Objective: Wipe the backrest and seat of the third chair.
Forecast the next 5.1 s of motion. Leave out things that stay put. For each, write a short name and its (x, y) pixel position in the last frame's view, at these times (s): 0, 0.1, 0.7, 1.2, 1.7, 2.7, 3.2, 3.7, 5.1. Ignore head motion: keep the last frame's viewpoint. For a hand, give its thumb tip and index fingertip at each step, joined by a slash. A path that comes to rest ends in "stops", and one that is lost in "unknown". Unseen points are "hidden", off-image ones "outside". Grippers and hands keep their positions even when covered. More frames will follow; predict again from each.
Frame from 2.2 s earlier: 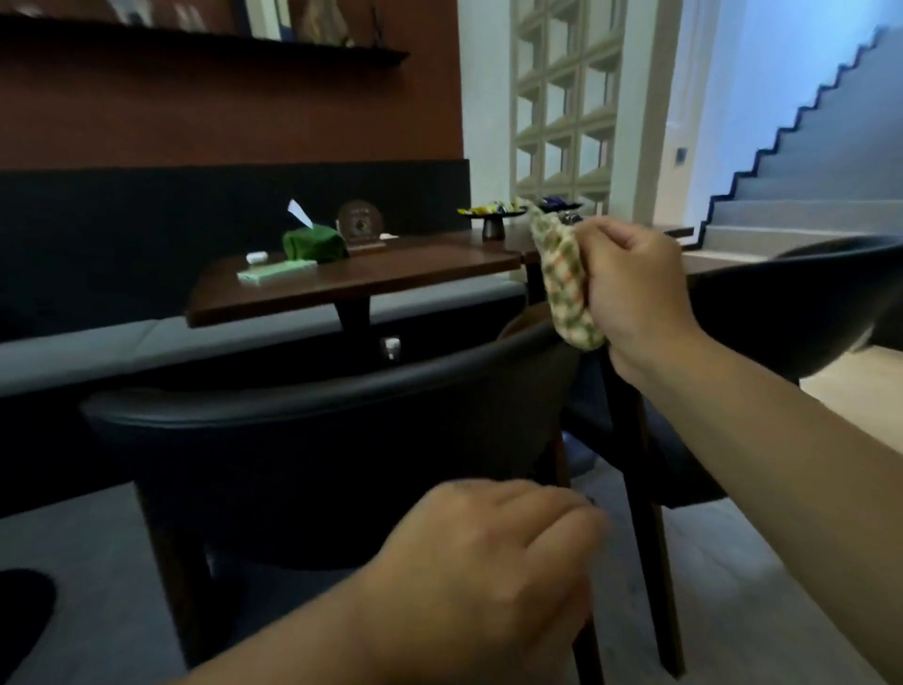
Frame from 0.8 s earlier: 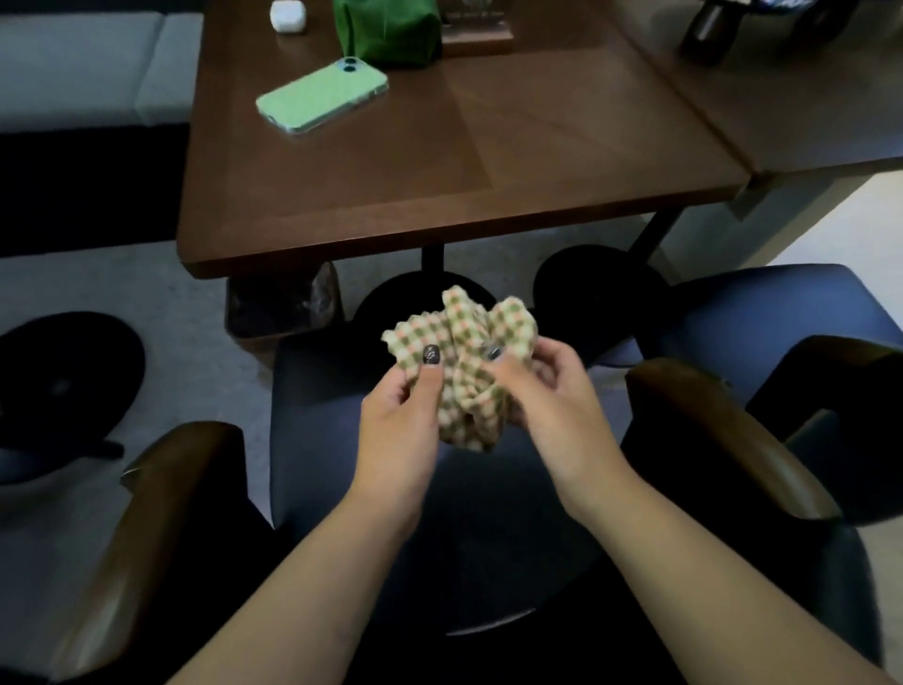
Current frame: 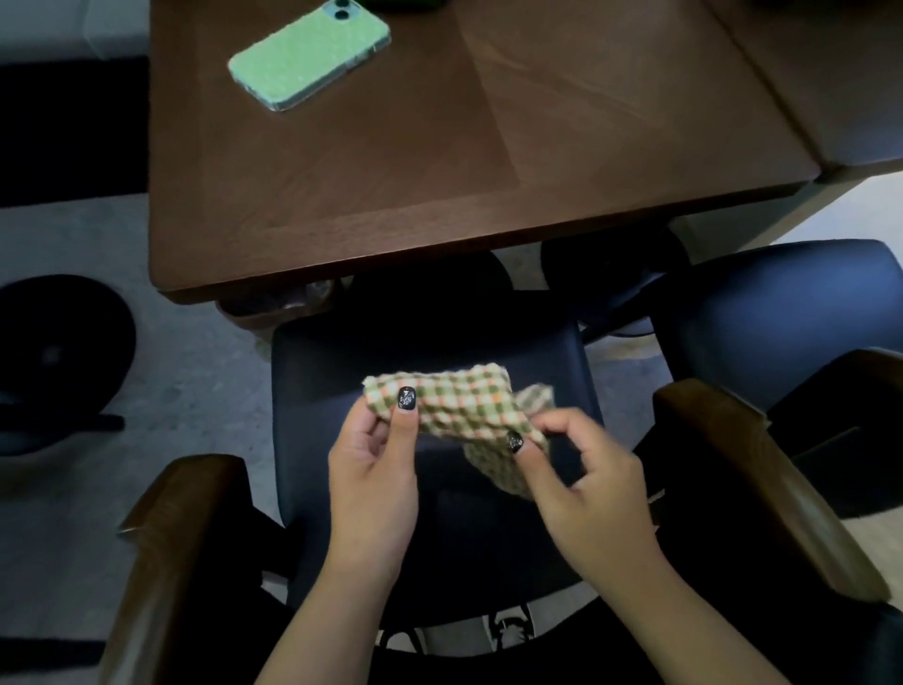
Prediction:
checkered cleaning cloth: (463, 414) (462, 429) (444, 440) (462, 455) (473, 442) (314, 320) (414, 310) (428, 404) (505, 618)
black chair with wooden armrests: (451, 508) (451, 508) (451, 508) (451, 508) (451, 508) (451, 508) (451, 508) (451, 508) (464, 564)
left hand: (410, 394)/(425, 382) (408, 393)/(426, 383) (414, 397)/(426, 390) (412, 442)/(449, 429) (314, 430)/(350, 407) (305, 406)/(273, 373) (344, 405)/(275, 353) (320, 465)/(319, 450) (492, 673)/(456, 593)
right hand: (518, 440)/(519, 437) (511, 436)/(512, 431) (470, 422)/(453, 411) (507, 412)/(485, 412) (459, 433)/(484, 383) (301, 351)/(282, 314) (415, 341)/(393, 303) (435, 440)/(413, 396) (503, 652)/(503, 648)

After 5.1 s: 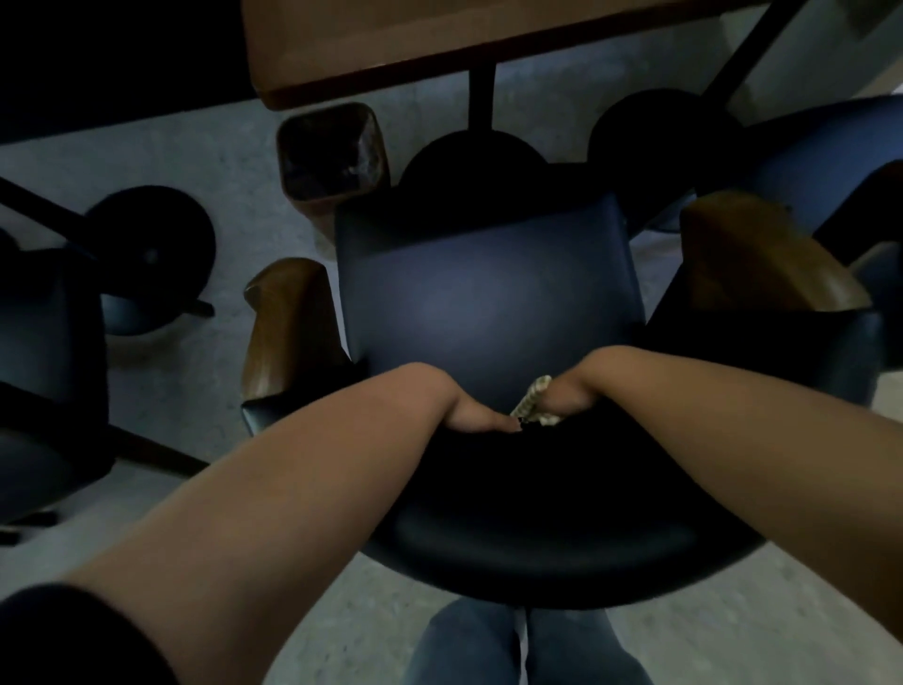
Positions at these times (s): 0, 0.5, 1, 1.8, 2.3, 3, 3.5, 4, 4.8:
checkered cleaning cloth: (533, 403) (554, 490) (557, 410) (388, 246) (517, 226) (606, 236) (548, 234) (441, 252) (371, 334)
black chair with wooden armrests: (501, 367) (512, 422) (511, 403) (497, 350) stops
left hand: (521, 419)/(493, 385) (548, 518)/(479, 506) (514, 483)/(476, 491) (451, 373)/(411, 312) (456, 376)/(407, 300) (457, 377)/(409, 298) (458, 377)/(410, 297) (456, 376)/(409, 298) (326, 340)/(315, 302)
right hand: (530, 421)/(532, 428) (568, 514)/(532, 509) (559, 404)/(558, 425) (366, 270)/(349, 241) (504, 251)/(491, 213) (589, 265)/(602, 222) (536, 267)/(525, 227) (430, 282)/(414, 249) (388, 365)/(354, 350)

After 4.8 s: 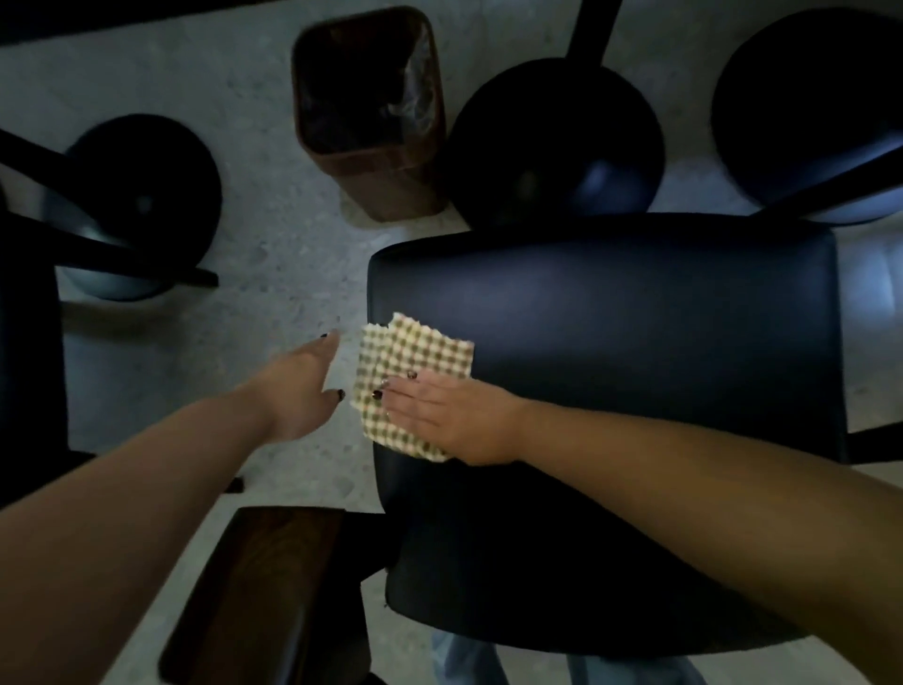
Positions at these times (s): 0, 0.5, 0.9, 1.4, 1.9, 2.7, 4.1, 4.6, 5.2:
checkered cleaning cloth: (409, 379) (410, 318) (402, 326) (409, 329) (424, 294) (512, 292) (692, 254) (757, 251) (678, 383)
left hand: (344, 386)/(331, 322) (374, 347)/(363, 318) (371, 355)/(368, 355) (366, 357)/(368, 358) (370, 321)/(380, 331) (438, 410)/(447, 290) (456, 420)/(499, 312) (458, 419)/(499, 312) (418, 368)/(468, 297)
right hand: (432, 429)/(384, 402) (425, 394)/(392, 341) (393, 363)/(408, 331) (410, 383)/(407, 378) (412, 336)/(431, 321) (523, 331)/(491, 289) (643, 292)/(675, 237) (745, 305)/(733, 253) (620, 440)/(645, 383)

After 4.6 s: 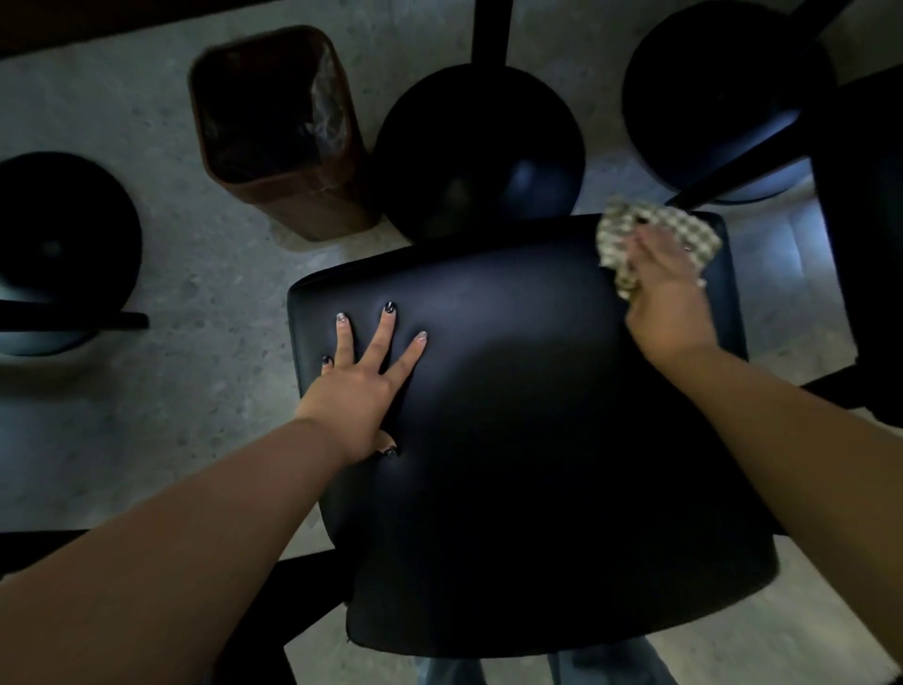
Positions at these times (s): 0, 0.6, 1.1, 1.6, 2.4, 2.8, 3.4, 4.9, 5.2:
checkered cleaning cloth: (656, 246) (599, 380) (350, 433) (388, 390) (427, 330) (434, 623) (461, 391) (522, 381) (556, 401)
left hand: (397, 443)/(420, 333) (348, 399)/(390, 321) (301, 463)/(304, 390) (339, 491)/(347, 391) (326, 464)/(380, 363) (313, 467)/(378, 361) (312, 462)/(380, 357) (465, 554)/(442, 406) (540, 451)/(502, 379)
right hand: (652, 297)/(636, 249) (553, 442)/(570, 383) (371, 470)/(323, 458) (450, 406)/(388, 398) (465, 360)/(430, 351) (489, 651)/(453, 653) (507, 432)/(478, 418) (591, 388)/(523, 388) (599, 389)/(555, 370)

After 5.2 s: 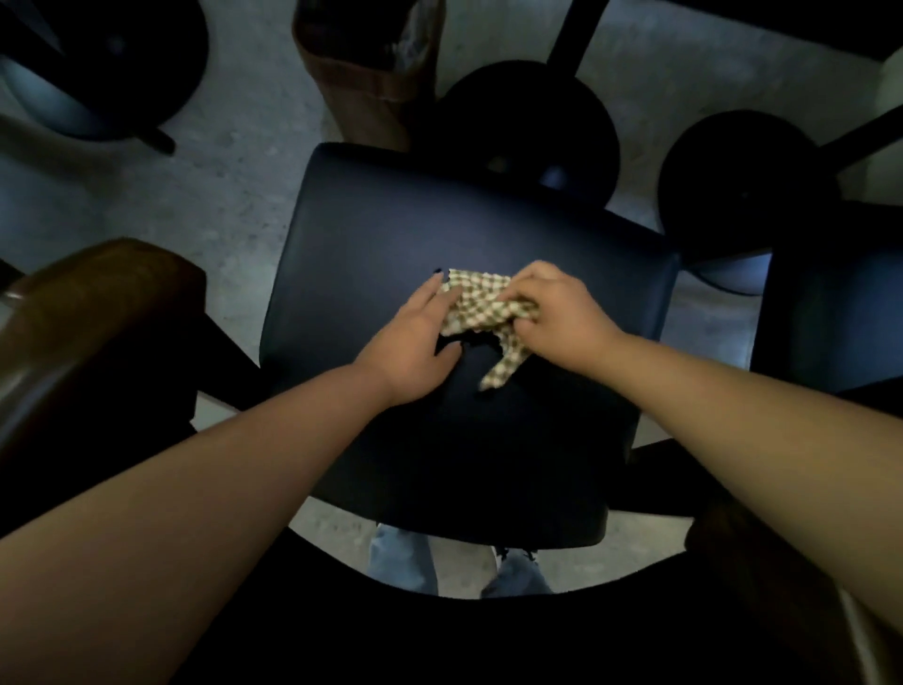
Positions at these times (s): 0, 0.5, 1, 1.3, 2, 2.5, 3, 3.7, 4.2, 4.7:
checkered cleaning cloth: (487, 314) (574, 309) (498, 359) (493, 360) (529, 314) (516, 337) (547, 365) (564, 354) (553, 471) (550, 473)
left hand: (457, 345)/(454, 280) (545, 318)/(548, 306) (481, 350)/(500, 343) (466, 280)/(518, 322) (501, 268)/(523, 302) (496, 308)/(521, 306) (517, 392)/(504, 374) (562, 411)/(602, 367) (533, 498)/(576, 490) (532, 499)/(576, 492)
right hand: (523, 316)/(497, 289) (658, 280)/(640, 254) (579, 389)/(559, 311) (523, 375)/(503, 328) (612, 275)/(608, 274) (576, 311)/(569, 286) (570, 363)/(562, 329) (668, 371)/(662, 351) (598, 425)/(575, 386) (592, 450)/(587, 450)

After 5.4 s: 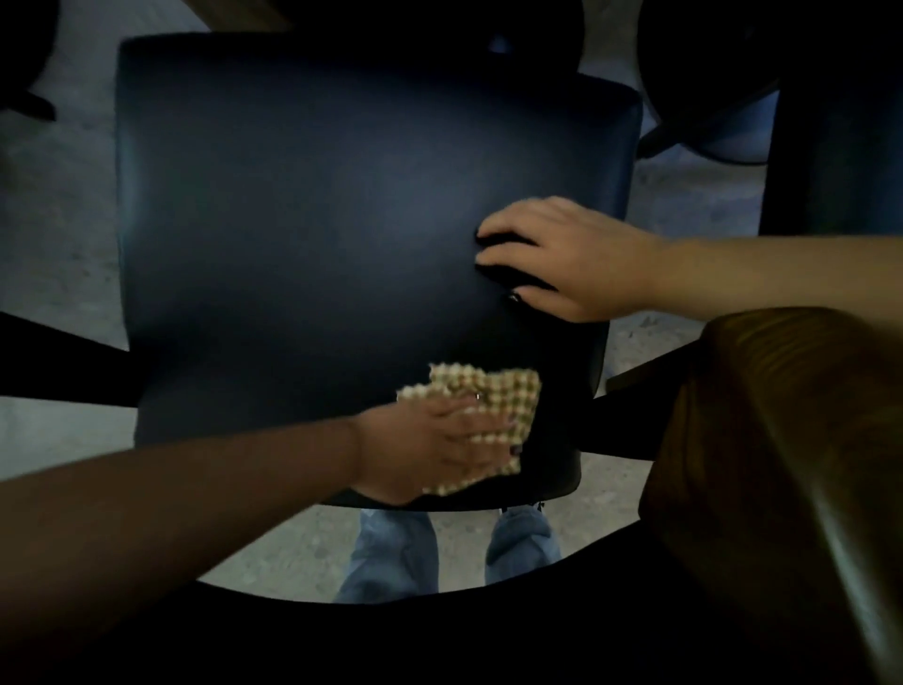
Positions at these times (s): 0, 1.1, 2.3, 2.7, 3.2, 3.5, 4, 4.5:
checkered cleaning cloth: (476, 421) (387, 158) (387, 385) (329, 109) (330, 333) (302, 314) (346, 470) (456, 146)
left hand: (427, 467)/(486, 452) (355, 220)/(405, 171) (355, 435)/(380, 386) (281, 129)/(309, 60) (290, 370)/(312, 325) (219, 360)/(212, 212) (243, 383)/(218, 224) (240, 382)/(218, 224)
right hand: (520, 288)/(488, 252) (463, 229)/(421, 131) (386, 441)/(388, 403) (368, 140)/(351, 81) (339, 378)/(337, 338) (304, 350)/(271, 299) (371, 501)/(333, 488) (457, 230)/(430, 142)

